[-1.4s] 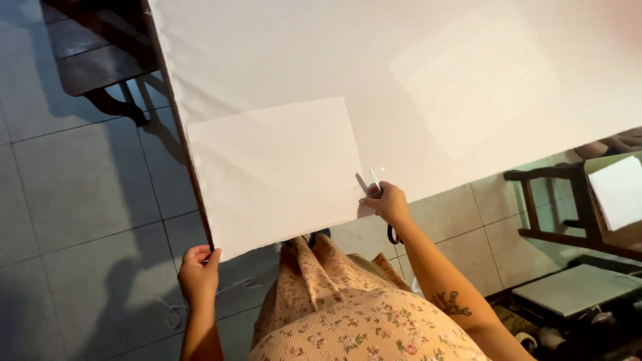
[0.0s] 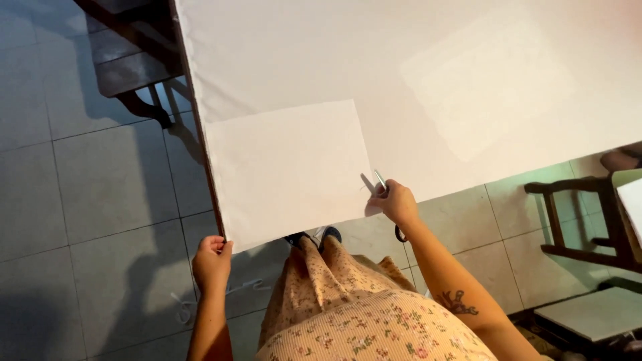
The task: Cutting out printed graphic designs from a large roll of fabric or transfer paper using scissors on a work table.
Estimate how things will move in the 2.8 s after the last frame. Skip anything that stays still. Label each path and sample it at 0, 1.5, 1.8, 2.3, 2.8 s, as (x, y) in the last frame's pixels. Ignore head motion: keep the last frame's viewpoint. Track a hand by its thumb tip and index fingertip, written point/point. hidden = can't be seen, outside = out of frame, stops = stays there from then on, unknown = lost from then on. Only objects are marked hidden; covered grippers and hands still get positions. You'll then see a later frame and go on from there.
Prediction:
black-handled scissors: (387, 196) (146, 194) (176, 178) (248, 312) (242, 299)
left hand: (229, 244)/(221, 242) (136, 176)/(135, 189) (168, 154)/(159, 167) (219, 116)/(227, 112) (212, 131)/(213, 128)
right hand: (369, 204)/(382, 197) (146, 215)/(154, 204) (179, 203)/(187, 199) (242, 278)/(245, 299) (236, 265)/(240, 285)

